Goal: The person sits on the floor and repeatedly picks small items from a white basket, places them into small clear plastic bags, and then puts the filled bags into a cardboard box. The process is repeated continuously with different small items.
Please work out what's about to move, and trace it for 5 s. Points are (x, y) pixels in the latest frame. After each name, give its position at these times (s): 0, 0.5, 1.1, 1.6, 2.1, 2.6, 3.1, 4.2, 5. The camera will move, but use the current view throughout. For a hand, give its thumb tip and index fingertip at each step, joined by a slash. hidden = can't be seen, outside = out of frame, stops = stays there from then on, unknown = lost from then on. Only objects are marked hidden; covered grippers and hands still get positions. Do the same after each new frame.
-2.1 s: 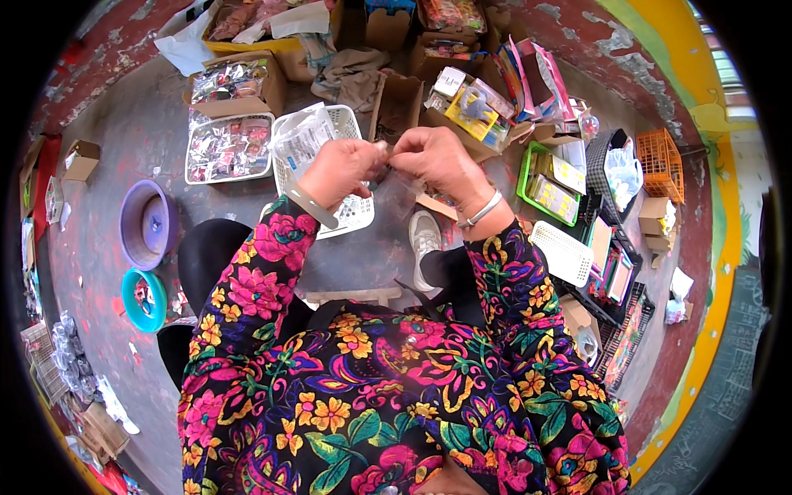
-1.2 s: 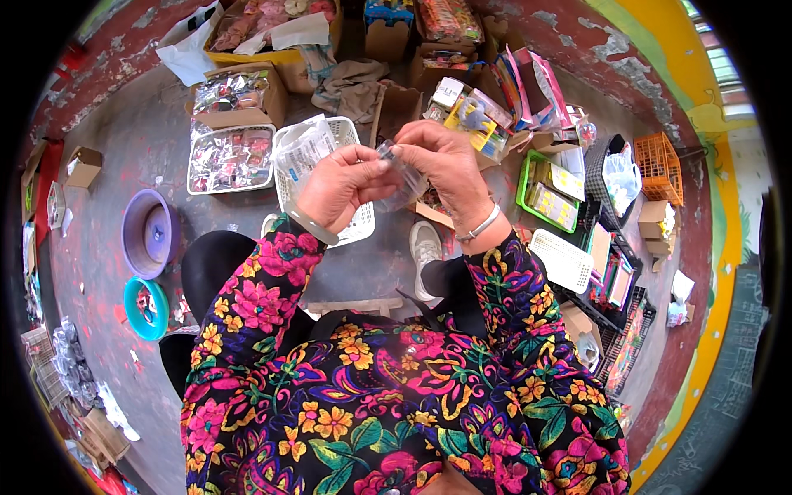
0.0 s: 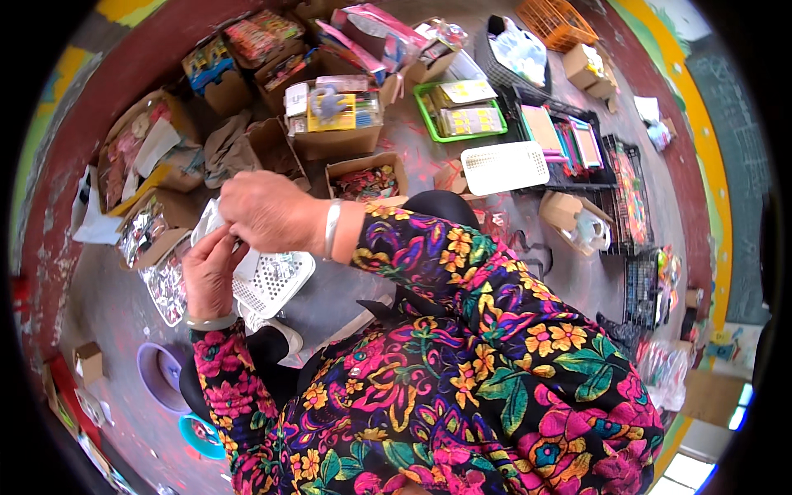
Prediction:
small clear plastic bag: (235, 239) (232, 246) (227, 256) (230, 250) (234, 251) (247, 248) stops
small cardboard box of trinkets: (366, 182) (366, 182) (366, 182) (366, 182) (366, 182) (368, 193) (374, 202) stops
dark teal hair clip: hidden hidden (233, 255) (381, 168) hidden hidden hidden hidden hidden
left hand: (225, 236)/(233, 222) (224, 245)/(234, 236) (219, 246)/(236, 242) (215, 267)/(218, 256) (218, 269)/(222, 258) (229, 264)/(231, 255) stops
right hand: (237, 228)/(240, 223) (238, 253)/(234, 241) (256, 242)/(252, 238) (390, 156)/(390, 154) (373, 208)/(372, 201) (379, 214)/(380, 206) (382, 214)/(381, 216) (374, 211)/(380, 213) (385, 203)/(383, 194)

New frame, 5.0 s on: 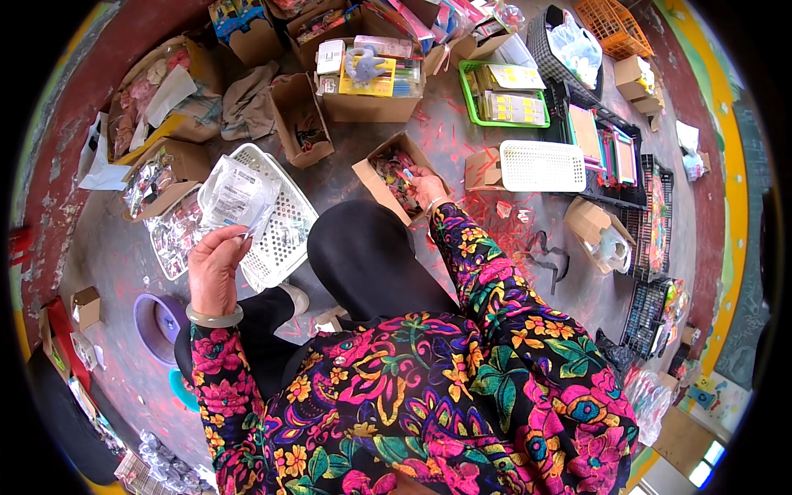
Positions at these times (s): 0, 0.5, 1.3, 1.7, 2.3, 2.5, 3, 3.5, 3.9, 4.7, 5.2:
small clear plastic bag: (257, 224) (260, 223) (261, 229) (273, 215) (280, 216) (281, 220) (281, 232) (282, 232) (285, 231) (282, 226) (279, 227)
red and gold hair clip: hidden hidden hidden (370, 150) (272, 210) (274, 212) (277, 222) (280, 219) (278, 228) stops
left hand: (234, 240)/(240, 228) (237, 240)/(242, 228) (241, 243)/(248, 234) (255, 232)/(260, 223) (266, 221)/(272, 215) (265, 220)/(273, 215) (282, 238)/(284, 219) (269, 229)/(280, 224) (279, 235)/(288, 225) (259, 218)/(277, 212) (262, 215)/(279, 208)
right hand: (409, 178)/(408, 168) (413, 181)/(408, 177) (402, 173)/(403, 169) (383, 139)/(379, 132) (273, 204)/(266, 197) (278, 204)/(272, 197) (282, 214)/(274, 204) (283, 205)/(283, 200) (280, 219)/(278, 215) (276, 208)/(272, 204) (277, 210)/(277, 207)

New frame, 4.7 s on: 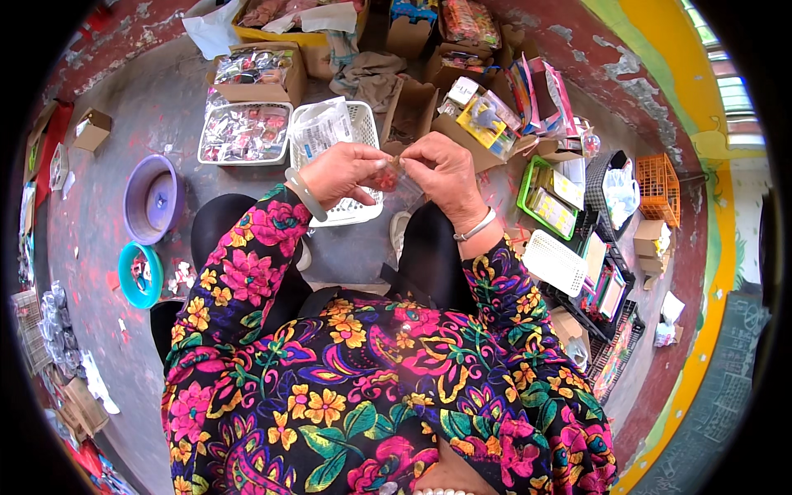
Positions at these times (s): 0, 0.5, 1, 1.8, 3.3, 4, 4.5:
small clear plastic bag: (398, 181) (389, 180) (417, 156) (413, 172) (395, 185) (399, 191) (398, 191)
red and gold hair clip: (387, 176) (386, 178) (407, 150) (407, 158) hidden hidden hidden
left hand: (384, 161)/(394, 168) (385, 161)/(395, 167) (386, 146)/(396, 153) (395, 155)/(404, 163) (379, 168)/(384, 166) (379, 177)/(387, 176) (379, 176)/(386, 176)
right hand: (409, 163)/(407, 158) (404, 166)/(403, 164) (436, 137)/(435, 137) (423, 145)/(422, 148) (450, 218)/(447, 216) (442, 214)/(444, 213) (438, 237)/(438, 236)

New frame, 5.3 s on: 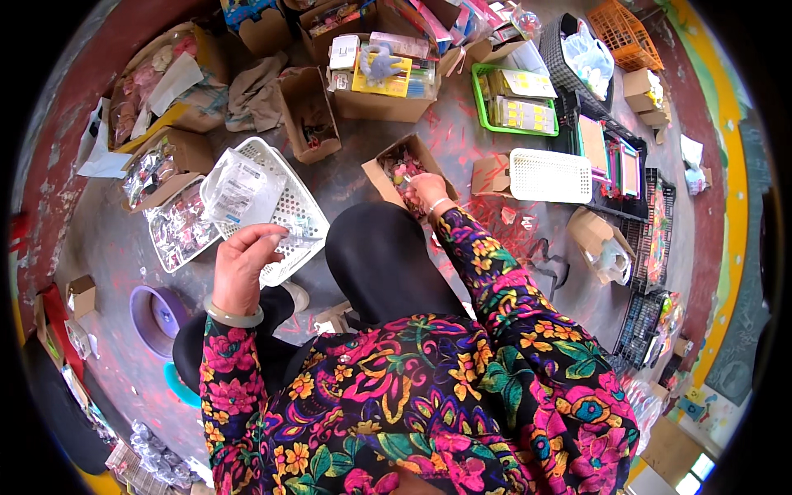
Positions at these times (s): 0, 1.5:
small clear plastic bag: (301, 238) (316, 212)
pink hair clip: (412, 198) (301, 210)
left hand: (271, 239)/(279, 230) (290, 221)/(301, 211)
right hand: (412, 179)/(410, 182) (332, 203)/(333, 198)

